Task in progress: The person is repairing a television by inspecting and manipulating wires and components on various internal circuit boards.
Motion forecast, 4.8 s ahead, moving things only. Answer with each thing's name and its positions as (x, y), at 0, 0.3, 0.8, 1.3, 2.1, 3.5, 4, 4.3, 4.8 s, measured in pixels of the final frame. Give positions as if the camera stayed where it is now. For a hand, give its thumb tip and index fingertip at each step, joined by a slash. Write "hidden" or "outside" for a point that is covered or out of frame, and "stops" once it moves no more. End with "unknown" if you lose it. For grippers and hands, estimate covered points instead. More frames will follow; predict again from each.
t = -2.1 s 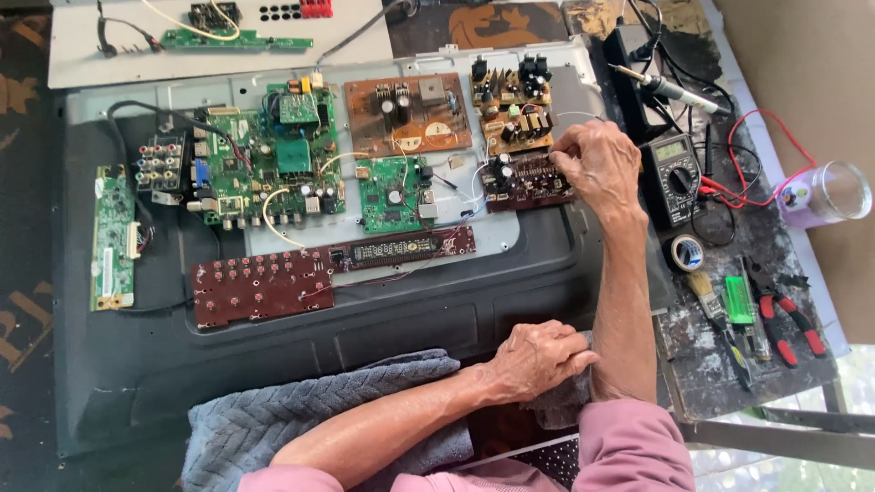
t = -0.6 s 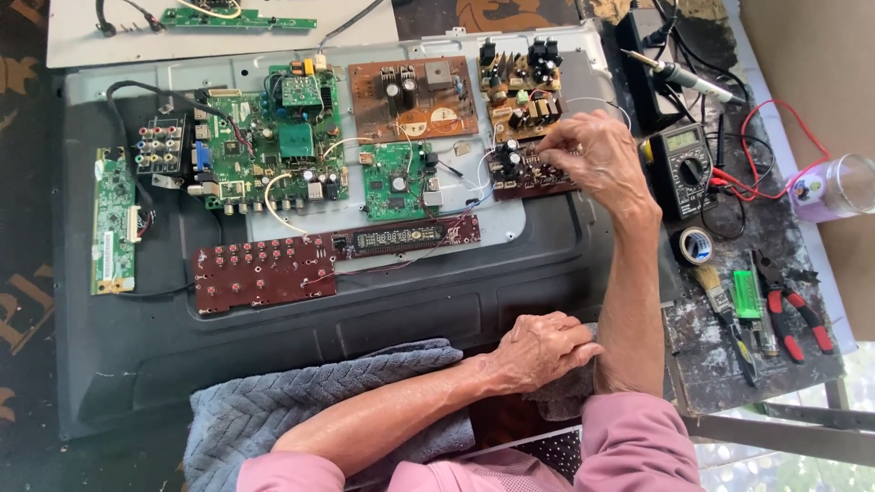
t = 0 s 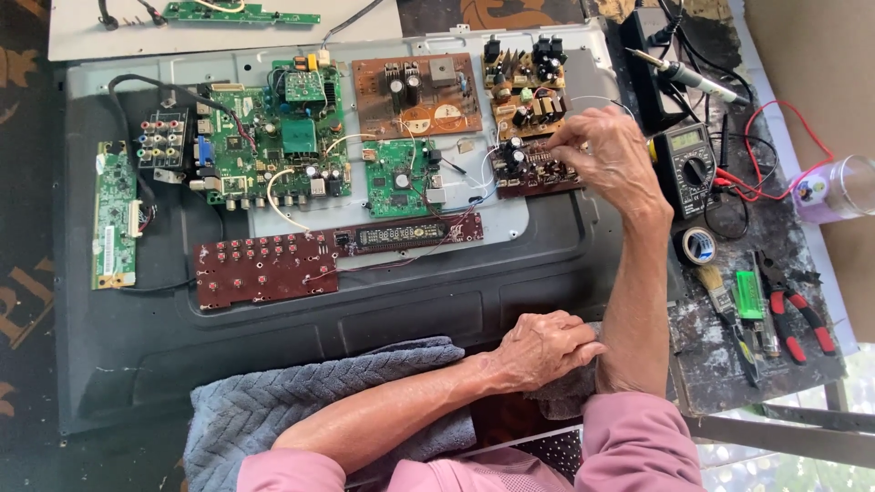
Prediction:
thin white wire: (552, 138) (579, 131) (582, 132) (576, 125) (592, 129) (577, 131) (574, 133) stops
right hand: (548, 149)/(548, 148) (588, 132)/(591, 129) (596, 129)/(589, 125) (587, 134)/(584, 132) (606, 127)/(604, 122) (588, 139)/(587, 134) (581, 145)/(581, 138) stops

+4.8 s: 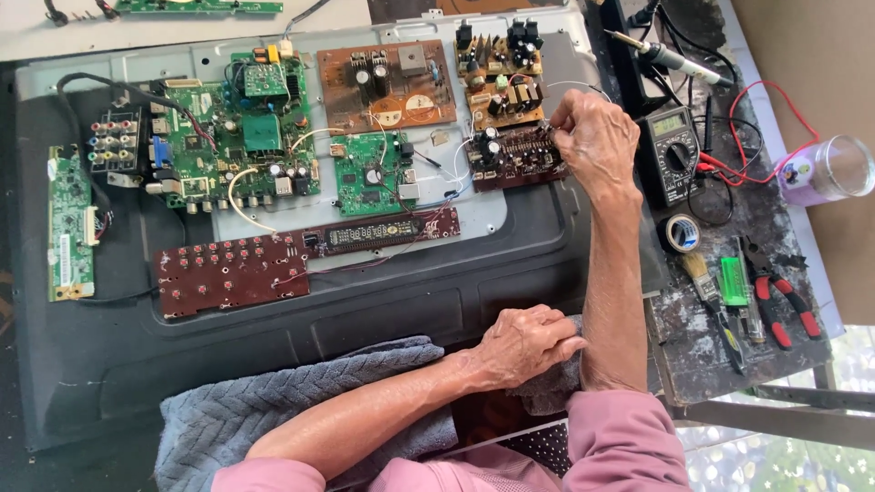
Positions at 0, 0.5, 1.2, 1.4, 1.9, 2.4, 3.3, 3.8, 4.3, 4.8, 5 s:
thin white wire: (550, 126) (550, 124) (558, 121) (558, 121) (575, 118) (575, 118) (554, 121) (557, 122) (561, 122) (552, 120) (552, 121)
right hand: (559, 132)/(557, 127) (558, 129)/(555, 125) (569, 127)/(568, 129) (566, 131)/(567, 129) (589, 98)/(585, 95) (592, 91)/(588, 90) (565, 115)/(565, 110) (570, 121)/(570, 117) (567, 131)/(573, 126) stops

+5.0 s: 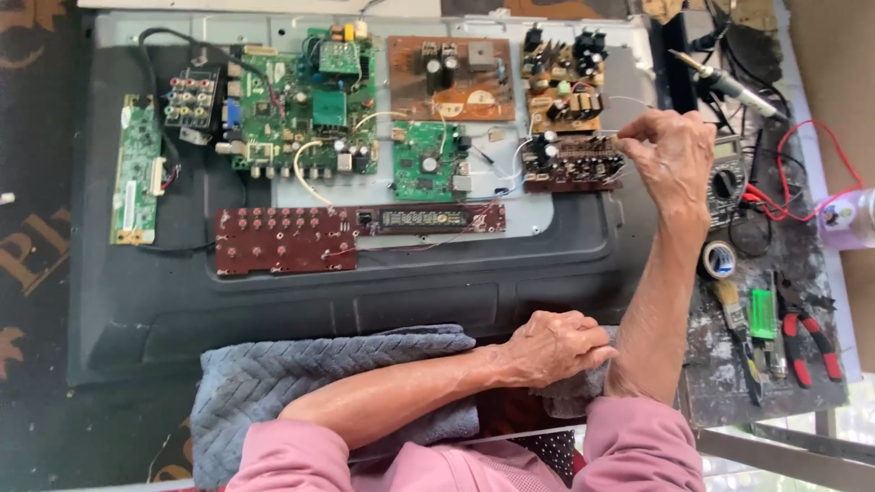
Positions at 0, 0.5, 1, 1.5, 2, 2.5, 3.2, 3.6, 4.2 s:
thin white wire: (610, 131) (611, 131) (608, 131) (609, 131) (610, 132) (611, 131) (644, 130) stops
right hand: (617, 143)/(622, 139) (617, 145)/(620, 140) (616, 145)/(618, 137) (621, 144)/(619, 134) (618, 139)/(623, 133) (621, 124)/(623, 120) (509, 155)/(512, 146) (485, 162)/(494, 160) (489, 172)/(497, 165)

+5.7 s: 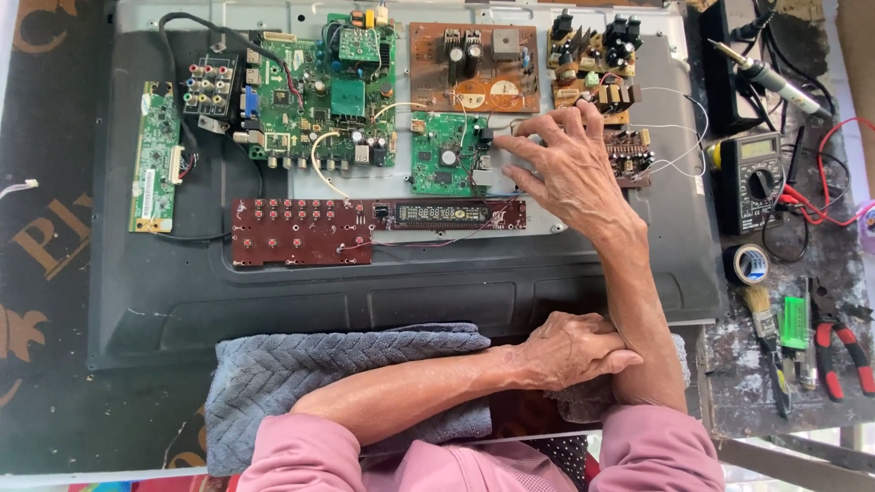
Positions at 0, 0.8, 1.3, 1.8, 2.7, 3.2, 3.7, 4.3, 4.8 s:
right hand: (502, 167)/(502, 144) (504, 169)/(508, 147) (501, 168)/(506, 144) (500, 170)/(500, 128) (528, 144)/(529, 138) (489, 185)/(491, 163) (483, 186)/(482, 169) (485, 180)/(485, 168) (604, 128)/(611, 123)

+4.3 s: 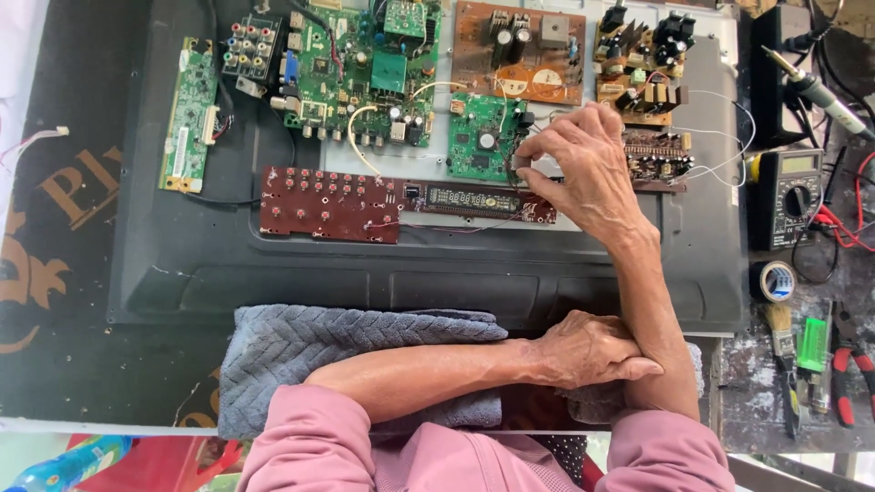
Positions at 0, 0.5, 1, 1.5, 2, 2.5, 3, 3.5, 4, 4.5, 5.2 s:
white jumper wire: hidden (587, 137) (587, 137) (587, 137) (597, 132) (599, 137) (601, 139) (602, 143) (607, 143) (592, 145) (592, 145)
left hand: (654, 366)/(623, 363) (654, 368)/(626, 357) (648, 364)/(613, 361) (651, 363)/(640, 358) (632, 347)/(643, 355) (617, 345)/(637, 358) (618, 343)/(631, 358) (628, 345)/(627, 358) (648, 361)/(631, 361) (648, 364)/(630, 357) (654, 365)/(635, 356)
right hand: (521, 168)/(524, 156) (656, 125)/(665, 120) (764, 102)/(771, 102) (729, 106)/(746, 104) (713, 106)/(726, 110) (697, 110)/(711, 111) (686, 111)/(696, 117) (673, 113)/(683, 119) (662, 118)/(672, 121) (675, 128)/(682, 125) (597, 173)/(596, 170)

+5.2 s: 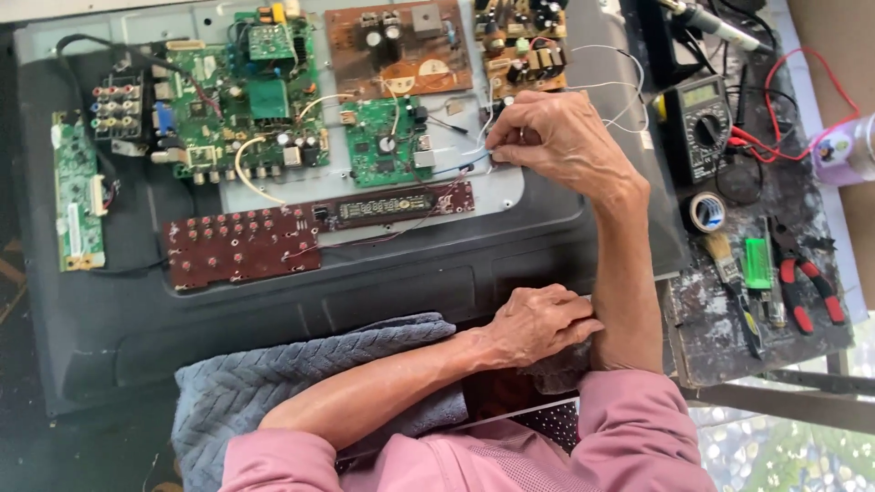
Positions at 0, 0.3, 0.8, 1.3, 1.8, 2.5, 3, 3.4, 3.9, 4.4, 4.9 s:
thin red wire: (376, 238) (376, 238) (380, 240) (382, 240) (377, 231) (377, 214) (370, 197) (377, 198) (384, 230) stops
left hand: (598, 323)/(581, 319) (599, 324)/(582, 316) (600, 325)/(580, 325) (596, 331)/(575, 334) (598, 329)/(572, 334) (596, 332)/(575, 336) (599, 335)/(586, 327) stops
right hand: (493, 153)/(491, 150) (477, 155)/(474, 154) (467, 186)/(459, 183) (457, 194)/(448, 192) (447, 193)/(454, 193) (443, 186)/(459, 187) (460, 188)/(458, 176) (496, 164)/(494, 147) (481, 159)/(482, 160) (483, 149)/(480, 146) (473, 162)/(471, 154)

